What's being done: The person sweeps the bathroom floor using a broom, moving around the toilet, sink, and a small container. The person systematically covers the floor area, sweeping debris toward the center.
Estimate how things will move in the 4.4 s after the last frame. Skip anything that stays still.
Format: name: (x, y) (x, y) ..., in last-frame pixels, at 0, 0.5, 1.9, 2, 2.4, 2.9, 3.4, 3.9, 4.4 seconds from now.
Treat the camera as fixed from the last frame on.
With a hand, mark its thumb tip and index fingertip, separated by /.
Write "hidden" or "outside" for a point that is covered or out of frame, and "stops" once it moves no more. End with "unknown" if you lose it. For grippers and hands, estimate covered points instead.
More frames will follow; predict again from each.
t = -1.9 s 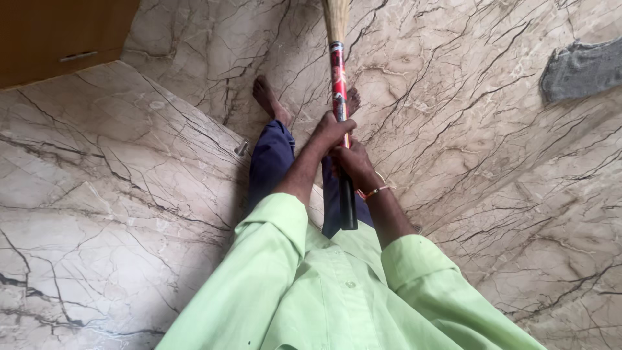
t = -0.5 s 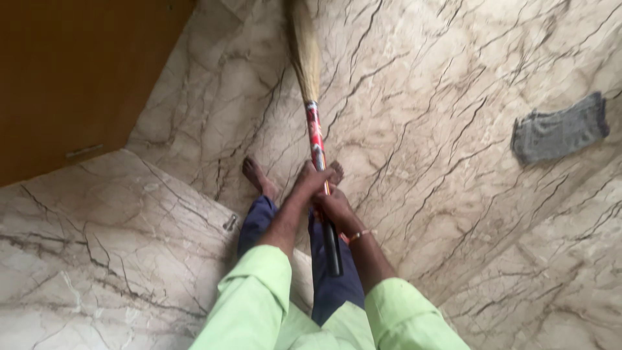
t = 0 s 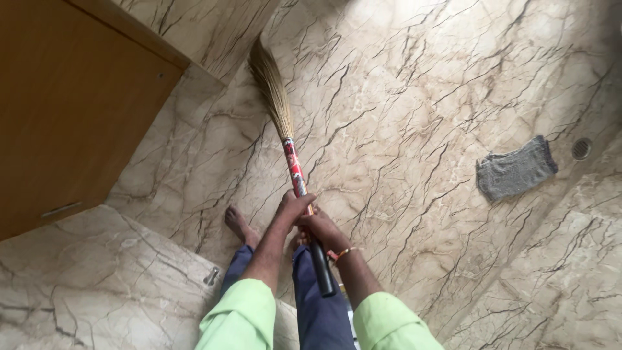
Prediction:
grass broom with red and black handle: (289, 148) (291, 144) (293, 169) (307, 172) (299, 167) (318, 182) (308, 193) (301, 187) (331, 174)
left hand: (313, 196)/(306, 198) (315, 192)/(311, 193) (316, 225)/(307, 226) (320, 232)/(313, 230) (321, 231)/(312, 227) (331, 247)/(319, 222) (330, 252)/(320, 226) (329, 248)/(320, 243) (342, 240)/(329, 218)
right hand: (296, 221)/(297, 219) (303, 216)/(303, 218) (300, 251)/(299, 251) (301, 254)/(301, 254) (306, 258)/(308, 256) (310, 273)/(313, 270) (310, 277)/(310, 276) (313, 275)/(316, 273) (322, 259)/(322, 261)

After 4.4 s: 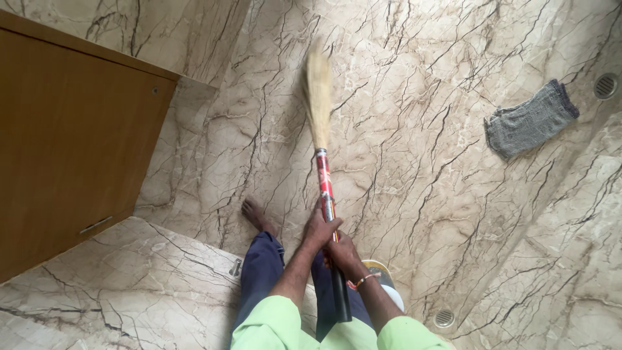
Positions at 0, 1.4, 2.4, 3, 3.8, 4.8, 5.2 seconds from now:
grass broom with red and black handle: (322, 157) (283, 86) (270, 72) (273, 34) (317, 46) (372, 17) (349, 45)
left hand: (341, 219)/(327, 200) (297, 154)/(288, 149) (290, 134)/(280, 137) (299, 95)/(286, 99) (344, 99)/(342, 93) (349, 89)/(344, 84) (328, 107)/(321, 111)
right hand: (322, 240)/(324, 242) (273, 170)/(275, 171) (270, 148)/(271, 152) (282, 114)/(284, 116) (320, 129)/(321, 131) (323, 89)/(322, 95) (304, 105)/(301, 108)

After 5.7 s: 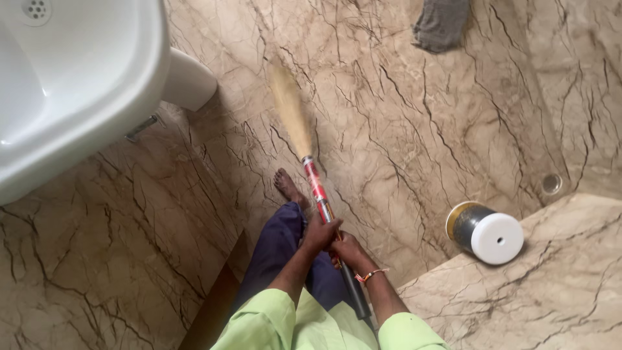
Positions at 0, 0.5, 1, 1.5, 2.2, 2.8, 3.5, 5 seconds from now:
grass broom with red and black handle: (309, 165) (341, 193) (359, 216) (342, 175) (340, 181) (375, 218) (393, 232) (404, 245)
left hand: (340, 220)/(332, 220) (351, 252)/(341, 249) (346, 270)/(338, 259) (343, 238)/(341, 230) (335, 239)/(330, 238) (348, 264)/(345, 258) (360, 276)/(357, 269) (365, 285)/(357, 276)
right hand: (329, 243)/(329, 244) (337, 273)/(335, 273) (335, 265)/(326, 274) (326, 249)/(321, 250) (323, 252)/(317, 254) (344, 264)/(332, 269) (356, 272)/(346, 275) (361, 284)/(349, 286)

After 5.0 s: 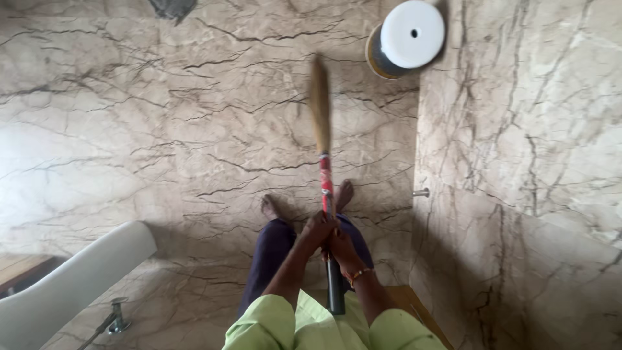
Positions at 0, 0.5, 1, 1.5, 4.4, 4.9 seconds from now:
grass broom with red and black handle: (325, 162) (363, 153) (359, 142) (345, 114) (357, 83) (356, 89)
round container-like stool with white top and yellow rim: (406, 39) (406, 39) (406, 39) (406, 39) hidden (406, 108)
left hand: (337, 222)/(330, 220) (361, 206)/(354, 208) (369, 202)/(360, 199) (360, 161)/(361, 168) (368, 121)/(362, 125) (365, 130)/(358, 132)
right hand: (328, 228)/(323, 240) (351, 212)/(347, 222) (358, 218)/(360, 222) (358, 179)/(361, 180) unknown

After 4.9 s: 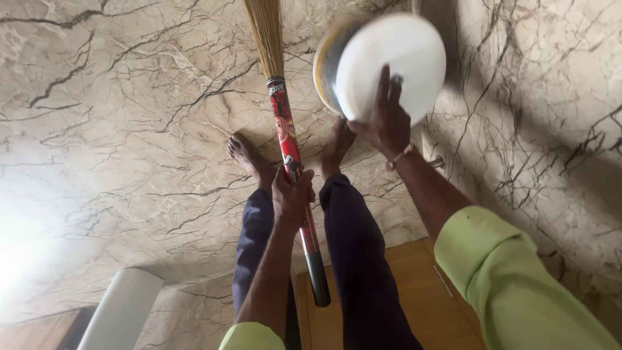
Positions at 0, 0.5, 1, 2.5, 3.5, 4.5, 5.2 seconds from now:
grass broom with red and black handle: (277, 91) (305, 104) (316, 110) (281, 116) (249, 110) (243, 93) (211, 122)
round container-like stool with white top and yellow rim: (382, 72) (400, 108) (398, 115) stops
left hand: (312, 171)/(305, 171) (328, 180)/(321, 181) (335, 202)/(326, 203) (331, 239)/(326, 238) (314, 241)/(310, 228) (312, 219)/(304, 199) (290, 239)/(282, 218)
right hand: (347, 121)/(393, 62) (368, 157)/(403, 112) (342, 185)/(331, 191) (281, 161)/(290, 177) (259, 191)/(272, 178) (264, 182)/(276, 167) (245, 205)/(257, 186)

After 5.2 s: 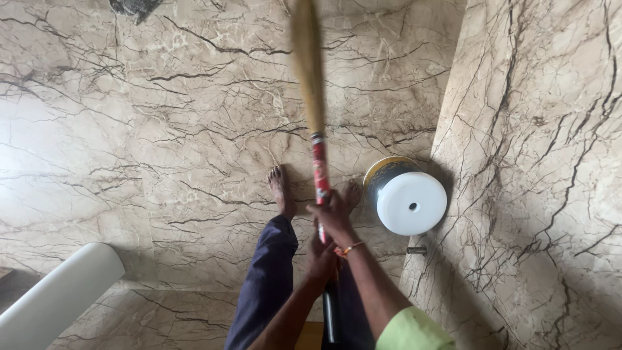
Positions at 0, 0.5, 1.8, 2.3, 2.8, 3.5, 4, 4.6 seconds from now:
grass broom with red and black handle: (318, 144) (333, 140) (429, 74) (438, 53) (435, 30) outside (423, 9) (362, 13)
left hand: (338, 238)/(331, 225) (345, 227)/(347, 226) (412, 159)/(406, 163) (432, 153)/(427, 160) (428, 132)/(424, 137) (422, 86)/(418, 100) (408, 113)/(400, 122) (387, 122)/(387, 125)
right hand: (309, 205)/(320, 197) (320, 191)/(330, 189) (391, 121)/(395, 128) (407, 113)/(415, 115) (405, 90)/(410, 95) (392, 59)/(396, 64) (386, 73)/(394, 77) (352, 89)/(362, 85)

